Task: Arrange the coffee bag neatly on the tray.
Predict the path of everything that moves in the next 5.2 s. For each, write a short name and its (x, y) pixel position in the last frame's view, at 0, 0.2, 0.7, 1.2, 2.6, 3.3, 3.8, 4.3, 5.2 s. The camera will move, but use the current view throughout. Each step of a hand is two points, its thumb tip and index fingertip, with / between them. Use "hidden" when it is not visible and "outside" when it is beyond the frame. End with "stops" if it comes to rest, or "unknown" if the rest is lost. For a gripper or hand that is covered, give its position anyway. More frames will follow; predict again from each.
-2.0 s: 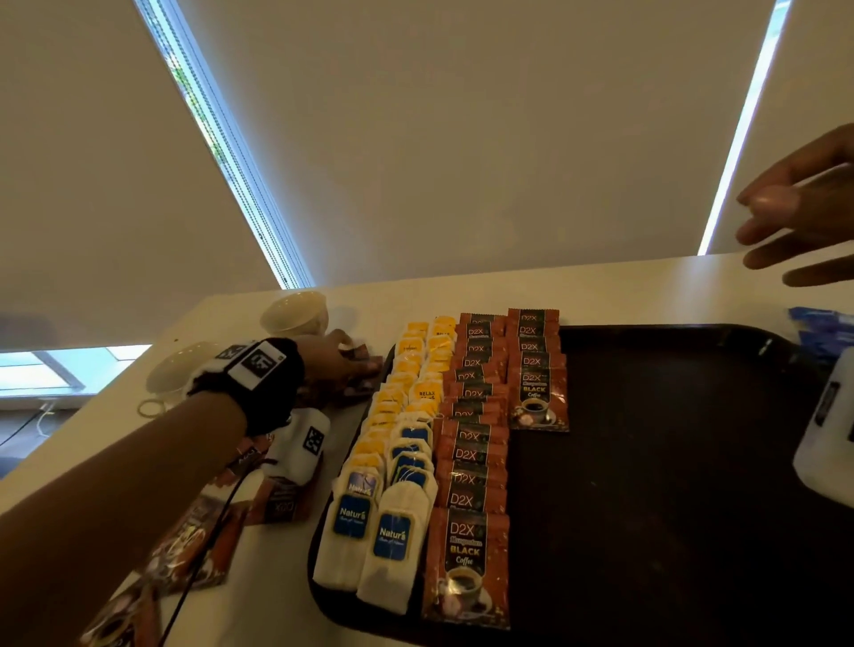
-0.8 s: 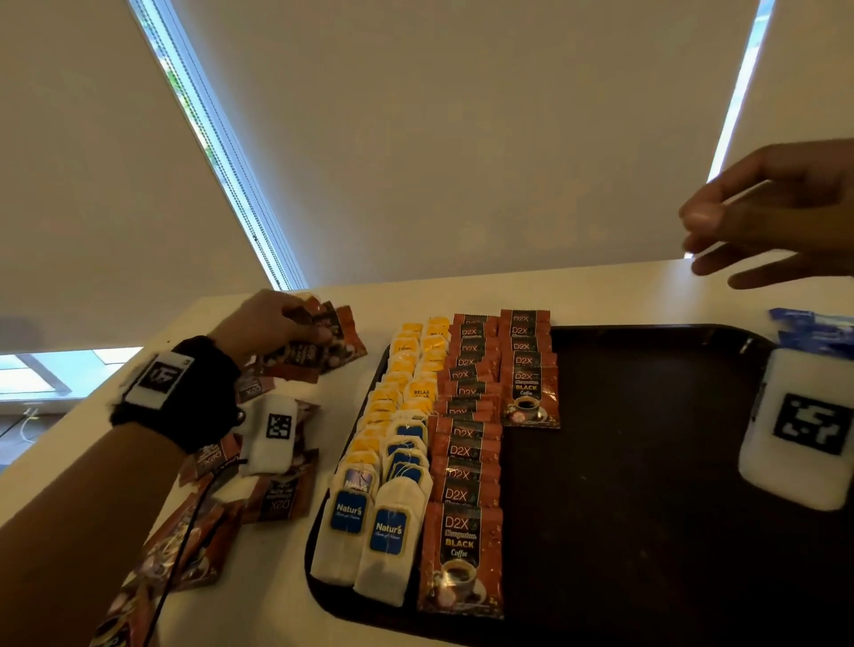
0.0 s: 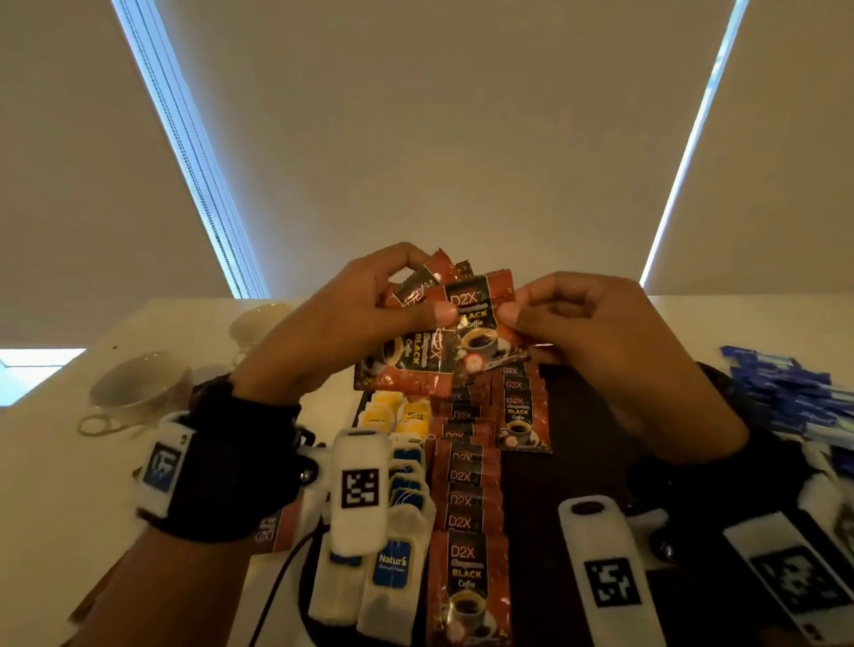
bunch of red coffee sachets: (407, 340) (397, 341) (396, 319) (362, 290) (381, 309) (393, 375) (381, 334) stops
red D2X coffee sachet: (478, 323) (466, 330) (468, 319) (546, 423) (518, 433) (513, 436) (513, 436) (513, 436) hidden
red D2X coffee sachet: hidden hidden hidden hidden hidden (459, 353) (522, 350) (535, 462) (521, 449)
left hand: (457, 312)/(453, 283) (448, 305)/(451, 270) (433, 278)/(429, 267) (381, 244)/(380, 224) (404, 269)/(402, 254) (448, 343)/(452, 328) (408, 290)/(407, 294) (404, 289)/(401, 292) (410, 295)/(408, 297)
right hand: (504, 307)/(501, 310) (497, 316)/(496, 323) (471, 336)/(471, 311) (571, 421)/(547, 416) (512, 447)/(535, 428) (483, 351)/(496, 319) (543, 352)/(555, 295) (556, 461)/(548, 446) (514, 420)/(529, 413)

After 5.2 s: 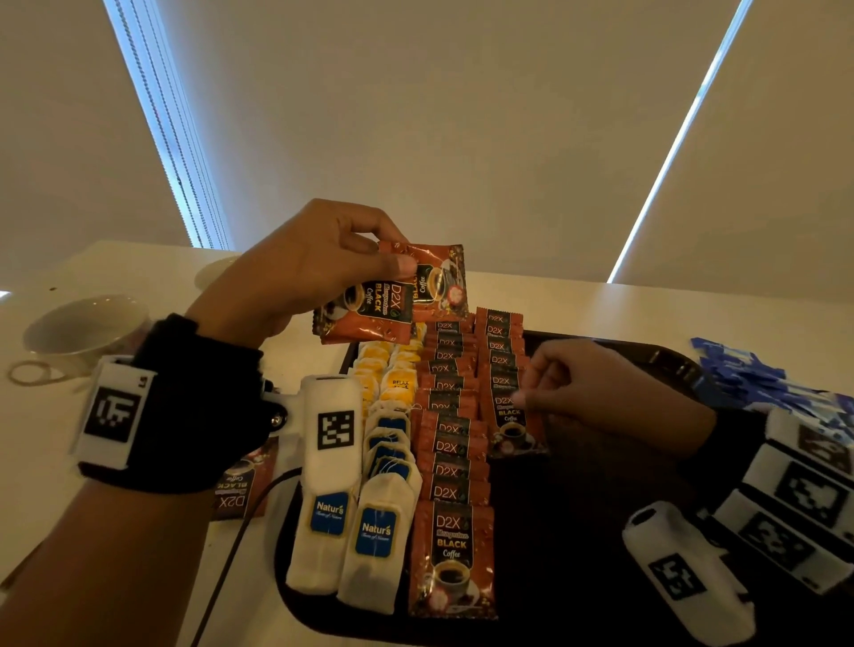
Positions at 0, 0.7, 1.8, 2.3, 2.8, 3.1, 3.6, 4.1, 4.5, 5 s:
bunch of red coffee sachets: (380, 296) (386, 336) (380, 332) (375, 336) (377, 339) (374, 340) (378, 343) (428, 341) (426, 316) (407, 357)
red D2X coffee sachet: (435, 280) (478, 319) (530, 383) (515, 434) (510, 439) (508, 421) (510, 420) (513, 432) stops
red D2X coffee sachet: hidden hidden hidden hidden hidden hidden hidden (439, 347) (488, 316) (462, 397)
left hand: (417, 253)/(413, 255) (454, 305)/(452, 302) (440, 295)/(443, 293) (438, 299)/(442, 297) (438, 299)/(439, 297) (435, 301)/(440, 297) (442, 307)/(446, 301) (488, 291)/(475, 285) (454, 291)/(455, 291) (457, 341)/(489, 304)
right hand: (507, 393)/(523, 387) (509, 322)/(503, 331) (559, 387)/(542, 379) (540, 447)/(534, 438) (513, 468)/(512, 419) (504, 450)/(507, 409) (528, 454)/(515, 422) (444, 349)/(450, 368) (525, 325)/(520, 321) (493, 372)/(490, 371)

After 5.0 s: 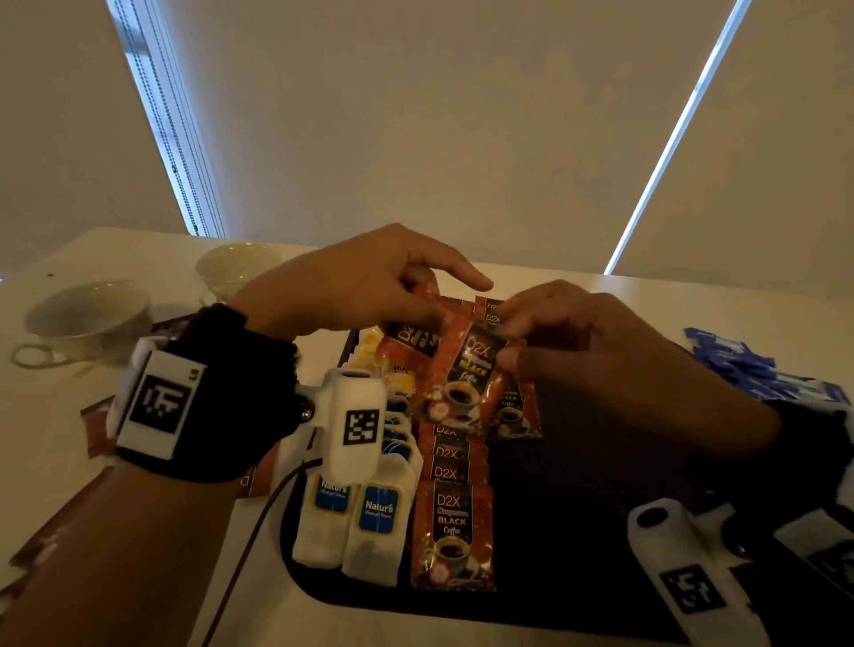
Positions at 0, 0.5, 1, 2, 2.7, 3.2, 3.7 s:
bunch of red coffee sachets: (411, 339) (480, 283) (455, 267) (459, 284) (520, 368) (523, 426) (520, 429)
red D2X coffee sachet: (467, 374) (465, 349) (520, 439) (516, 419) (518, 434) hidden hidden
left hand: (460, 322)/(491, 287) (462, 285)/(460, 287) (433, 250)/(436, 253) (439, 266)/(440, 270) (464, 279)/(461, 279) (438, 258)/(438, 253) (432, 252)/(430, 247)
right hand: (496, 352)/(493, 351) (505, 340)/(504, 345) (527, 406)/(525, 412) (497, 437)/(495, 404) (544, 367)/(559, 348) (544, 431)/(550, 419) (519, 433)/(532, 427)

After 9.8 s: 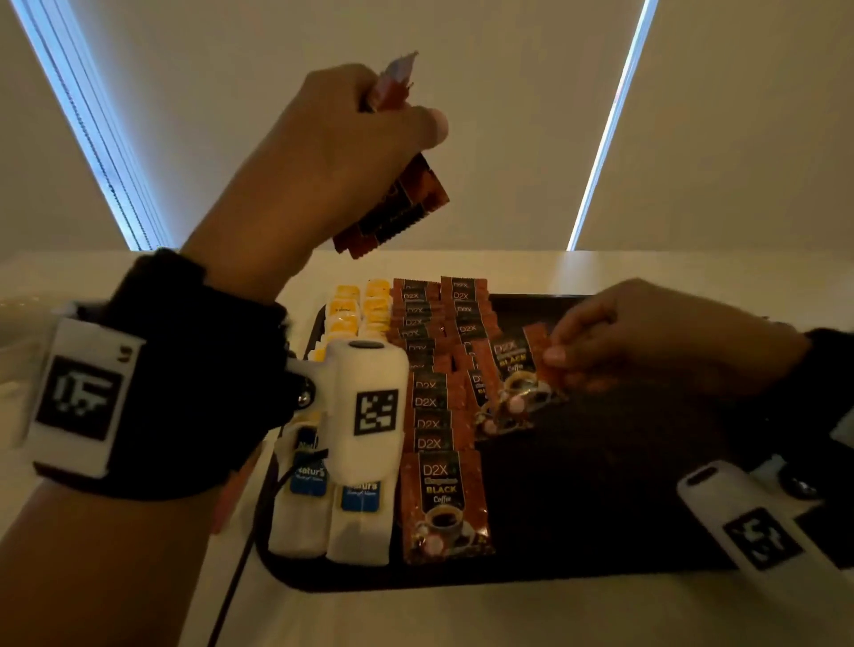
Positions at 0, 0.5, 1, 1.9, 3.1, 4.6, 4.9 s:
bunch of red coffee sachets: (395, 187) (408, 185) (420, 213) (392, 229) (388, 248) (428, 208) (462, 234)
red D2X coffee sachet: (520, 374) (511, 428) (493, 417) (493, 417) (493, 417) hidden hidden
red D2X coffee sachet: hidden hidden hidden (469, 275) (522, 443) (507, 425) (507, 425)
left hand: (446, 97)/(426, 113) (467, 93)/(440, 105) (495, 140)/(452, 152) (447, 203)/(443, 200) (462, 219)/(447, 222) (463, 241)/(457, 242) (481, 278)/(464, 283)
right hand: (546, 367)/(545, 362) (544, 406)/(546, 410) (498, 356)/(515, 356) (495, 291)/(491, 304) (534, 411)/(529, 379) (495, 279)/(494, 286) (489, 291)/(495, 264)

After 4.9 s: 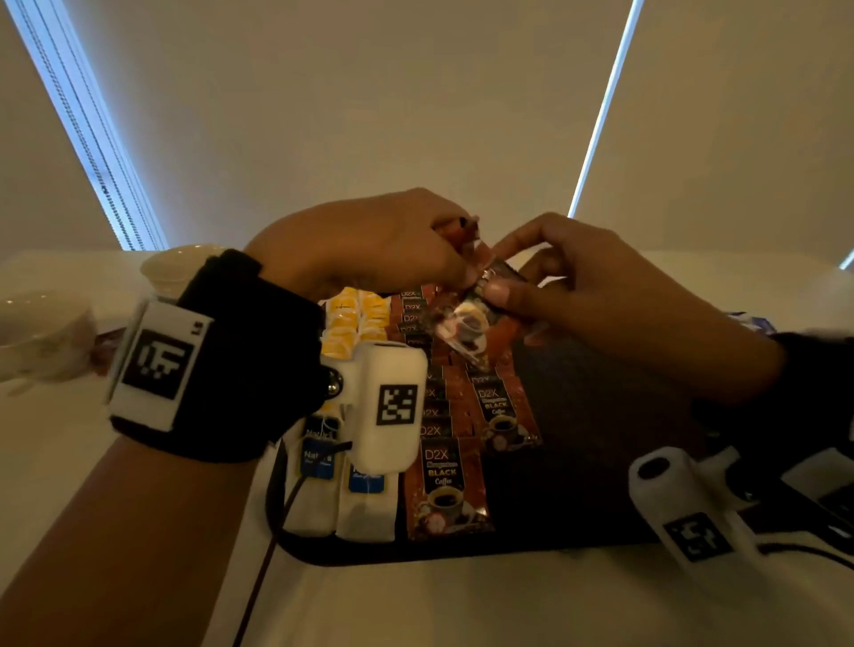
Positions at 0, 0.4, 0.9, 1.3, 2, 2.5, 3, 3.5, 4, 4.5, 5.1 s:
bunch of red coffee sachets: (459, 233) (471, 264) (454, 234) (458, 241) (453, 236) (442, 219) (463, 264) (449, 221) (455, 250) (474, 257) (486, 254)
red D2X coffee sachet: (478, 315) (515, 344) (508, 444) (506, 434) (504, 420) (504, 420) (504, 420) hidden hidden hidden hidden
red D2X coffee sachet: hidden hidden hidden hidden hidden (501, 274) (498, 329) (518, 442) stops
left hand: (477, 274)/(462, 279) (500, 305)/(480, 309) (492, 273)/(469, 274) (494, 273)/(469, 272) (514, 217)/(460, 236) (479, 244)/(471, 254) (484, 299)/(479, 304) (476, 237)/(475, 255) (481, 247)/(479, 232) (517, 247)/(496, 229) (500, 251)/(501, 223)
right hand: (485, 286)/(490, 261) (542, 331)/(537, 330) (533, 420)/(523, 393) (521, 435)/(518, 397) (458, 297)/(444, 298) (518, 309)/(505, 322) (535, 332)/(526, 347) (545, 440)/(553, 429) (509, 347)/(520, 344) (515, 263)/(518, 274) (509, 298)/(504, 239)

